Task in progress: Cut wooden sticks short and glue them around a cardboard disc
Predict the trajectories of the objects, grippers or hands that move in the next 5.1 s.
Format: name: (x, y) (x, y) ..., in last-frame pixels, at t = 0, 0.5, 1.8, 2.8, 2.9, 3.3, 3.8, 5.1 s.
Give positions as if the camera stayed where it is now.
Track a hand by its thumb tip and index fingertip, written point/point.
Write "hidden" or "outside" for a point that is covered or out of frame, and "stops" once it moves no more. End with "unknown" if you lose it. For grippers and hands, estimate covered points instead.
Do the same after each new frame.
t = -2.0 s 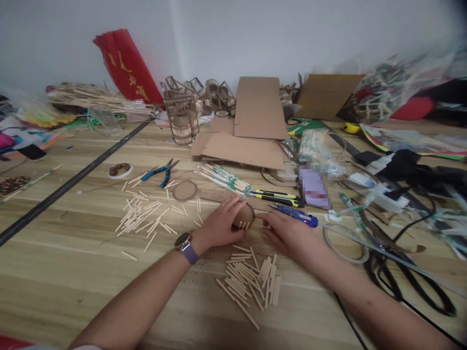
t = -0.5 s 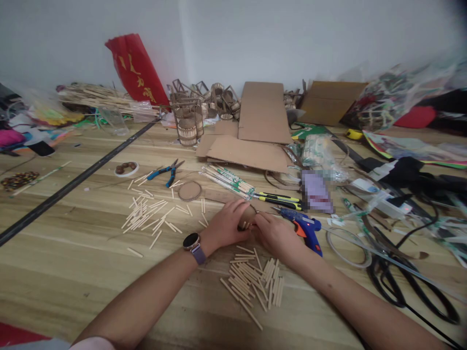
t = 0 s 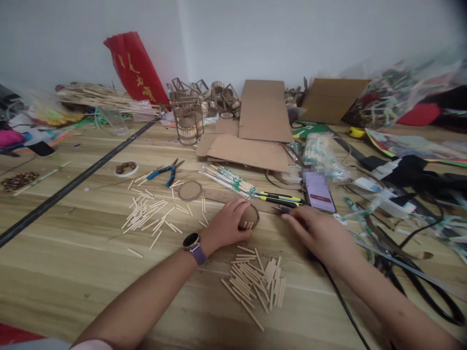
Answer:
blue hot glue gun: (298, 216) (310, 225) (294, 241) (291, 243) (291, 243) (291, 244) (290, 244) hidden
right hand: (285, 218)/(289, 224) (303, 232)/(314, 235) (284, 246)/(277, 244) (281, 248)/(276, 245) stops

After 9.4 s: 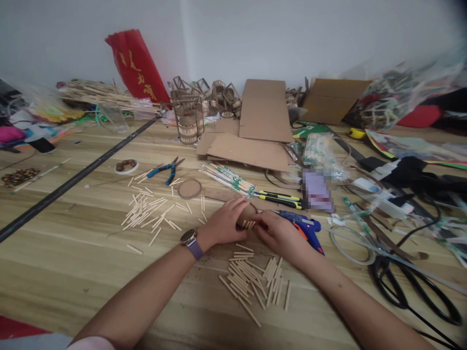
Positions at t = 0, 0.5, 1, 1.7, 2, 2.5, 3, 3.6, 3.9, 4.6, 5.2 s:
blue hot glue gun: (307, 227) (304, 227) (307, 230) (317, 223) (319, 222) (294, 236) (288, 238) (287, 239) (287, 239) (285, 238) (300, 224)
right hand: (258, 225)/(250, 224) (298, 223)/(298, 227) (303, 237)/(313, 246) (318, 235)/(305, 228) (302, 236)/(299, 231) (282, 242)/(278, 242) (277, 244)/(271, 242) (276, 243)/(272, 246) (275, 243)/(273, 246) (275, 245)/(273, 245) (286, 226)/(287, 237)

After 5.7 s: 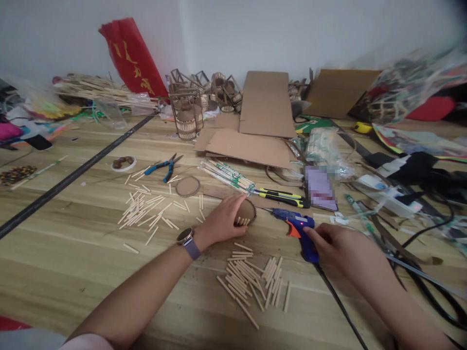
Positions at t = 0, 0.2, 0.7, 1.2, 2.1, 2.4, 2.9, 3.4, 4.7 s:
blue hot glue gun: (301, 227) (301, 225) (301, 225) (301, 225) (301, 225) (301, 225) (301, 225) (301, 225) (311, 217)
right hand: (304, 230)/(312, 245) (270, 244)/(268, 251) (247, 244)/(239, 244) (257, 221)/(252, 226) (254, 223)/(248, 223) (254, 223)/(248, 223) (254, 223)/(249, 223) (254, 222)/(248, 218) (315, 220)/(301, 227)

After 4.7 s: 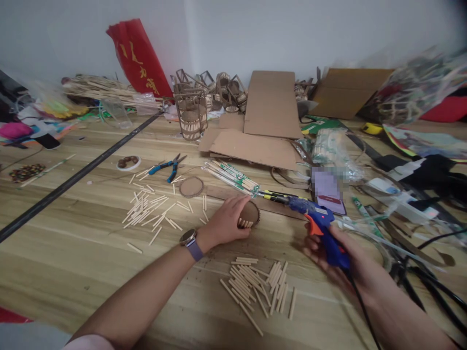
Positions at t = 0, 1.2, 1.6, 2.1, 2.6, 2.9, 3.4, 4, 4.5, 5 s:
blue hot glue gun: (320, 223) (299, 246) (296, 245) (294, 245) (293, 244) (292, 244) (292, 245) (292, 244) (292, 244) (294, 241)
right hand: (323, 225)/(308, 232) (284, 252)/(276, 245) (282, 250)/(275, 245) (280, 249)/(274, 244) (279, 249)/(273, 242) (280, 249)/(273, 243) (279, 249)/(273, 244) (279, 249)/(274, 243) (279, 249)/(274, 244) (280, 244)/(277, 243)

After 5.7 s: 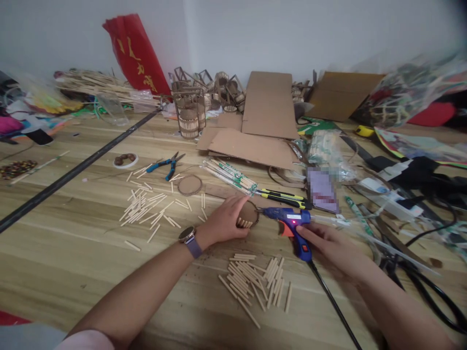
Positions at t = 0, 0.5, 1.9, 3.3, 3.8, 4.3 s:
right hand: (292, 227)/(292, 238) (267, 246)/(263, 251) (261, 219)/(259, 221) (257, 224)/(253, 225) stops

